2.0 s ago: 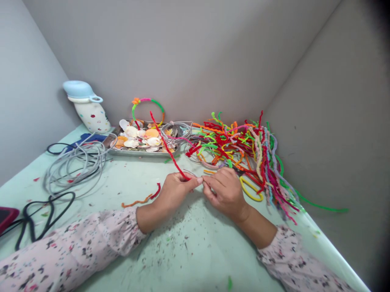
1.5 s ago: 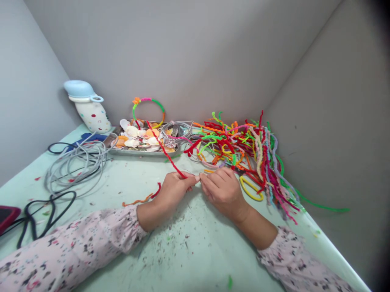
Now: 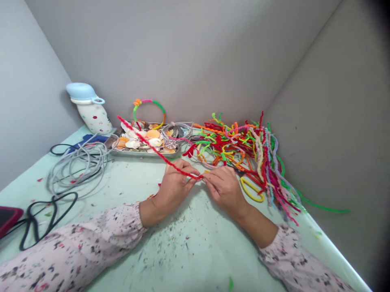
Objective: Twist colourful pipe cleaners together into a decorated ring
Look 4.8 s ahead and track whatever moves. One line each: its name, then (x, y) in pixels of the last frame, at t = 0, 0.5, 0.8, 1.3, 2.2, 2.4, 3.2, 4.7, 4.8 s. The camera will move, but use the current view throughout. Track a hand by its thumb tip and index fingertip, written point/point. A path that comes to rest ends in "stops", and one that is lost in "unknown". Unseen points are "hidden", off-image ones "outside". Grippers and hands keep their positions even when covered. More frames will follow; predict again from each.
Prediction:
red pipe cleaner: (160, 153) (173, 152) (171, 155) (173, 153) (180, 153) (183, 153) (177, 151) (174, 153) (174, 153)
left hand: (197, 177)/(200, 174) (199, 179)/(198, 177) (199, 178)/(196, 180) (199, 177)/(196, 182) (198, 179)/(201, 175) (199, 178)/(203, 174) (198, 178)/(201, 176) (198, 180)/(198, 180) (198, 180)/(198, 180)

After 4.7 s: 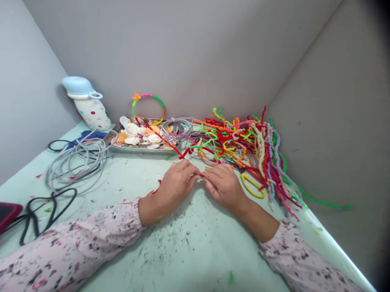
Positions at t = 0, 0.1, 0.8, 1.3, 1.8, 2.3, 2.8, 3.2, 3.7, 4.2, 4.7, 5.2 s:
red pipe cleaner: (174, 148) (174, 148) (174, 145) (184, 135) (179, 154) (152, 159) (161, 155) (161, 155) (151, 168) (151, 169) (157, 151) (170, 143)
left hand: (199, 176)/(199, 176) (199, 176)/(198, 177) (199, 175)/(198, 176) (198, 172)/(195, 162) (203, 173)/(198, 171) (204, 175)/(202, 175) (198, 175)/(194, 184) (198, 174)/(195, 183) (195, 172)/(197, 167) (200, 173)/(200, 170) (198, 174)/(199, 175) (198, 174)/(197, 173)
right hand: (206, 179)/(201, 177) (206, 179)/(201, 177) (207, 178)/(201, 174) (211, 174)/(206, 170) (213, 172)/(207, 168) (209, 175)/(204, 173) (206, 177)/(202, 175) (206, 177)/(200, 174) (209, 174)/(204, 172) (207, 177)/(202, 176) stops

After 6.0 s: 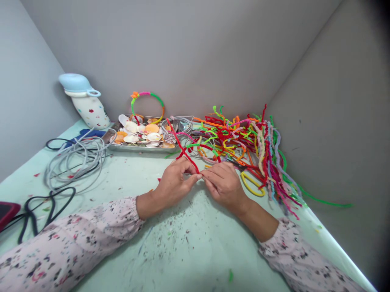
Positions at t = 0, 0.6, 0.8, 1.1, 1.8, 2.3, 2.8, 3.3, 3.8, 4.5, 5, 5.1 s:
red pipe cleaner: (182, 148) (182, 148) (183, 148) (183, 148) (182, 147) (187, 147) (185, 144) (184, 144) (186, 145) (187, 139) stops
left hand: (200, 175)/(195, 177) (200, 173)/(194, 177) (200, 173)/(194, 178) (200, 172)/(195, 177) (197, 170)/(193, 178) (198, 173)/(201, 169) (197, 171)/(202, 169) (198, 171)/(201, 171) (198, 172)/(202, 171) (198, 172)/(200, 173) stops

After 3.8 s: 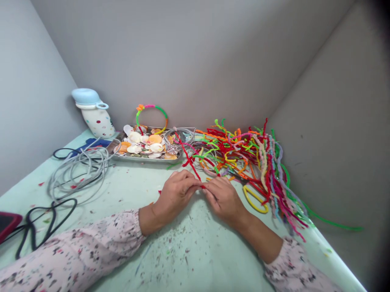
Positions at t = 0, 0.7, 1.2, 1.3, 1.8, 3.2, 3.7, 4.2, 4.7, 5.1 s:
red pipe cleaner: (188, 158) (189, 152) (188, 152) (189, 152) (191, 152) (192, 153) (192, 155) (194, 153) (193, 157) (196, 155)
right hand: (205, 190)/(202, 192) (206, 190)/(201, 189) (206, 190)/(201, 189) (206, 190)/(202, 189) (206, 190)/(201, 187) stops

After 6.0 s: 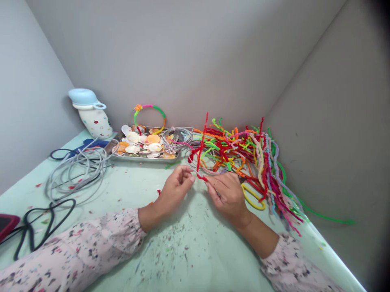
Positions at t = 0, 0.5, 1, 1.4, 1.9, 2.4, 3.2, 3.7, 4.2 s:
red pipe cleaner: (201, 149) (181, 154) (163, 163) (169, 162) (171, 162) (171, 162) (161, 168) (158, 172) (157, 174)
thin grey wire ring: (196, 172) (197, 174) (197, 177) (196, 179) (195, 180) (195, 180) (197, 174) (200, 177) hidden
left hand: (195, 178)/(195, 173) (197, 180)/(193, 180) (202, 184)/(200, 184) (199, 181)/(197, 188) (198, 182)/(195, 190) (197, 183)/(195, 190) (197, 184)/(198, 181) (197, 184)/(200, 178) (196, 182)/(199, 182)

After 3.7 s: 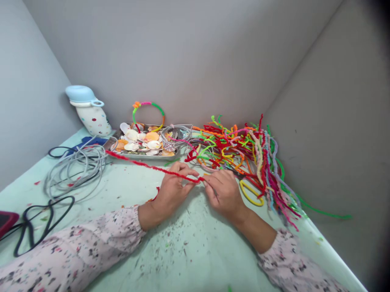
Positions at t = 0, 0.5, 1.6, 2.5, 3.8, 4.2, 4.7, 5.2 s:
red pipe cleaner: (157, 169) (156, 171) (166, 157) (174, 158) (179, 159) (181, 162) (182, 157) (182, 159)
left hand: (196, 181)/(199, 175) (196, 179)/(198, 179) (198, 180)/(196, 182) (198, 180)/(196, 185) (197, 178)/(196, 185) (196, 180)/(192, 187) (195, 179)/(198, 176) (198, 181)/(202, 177)

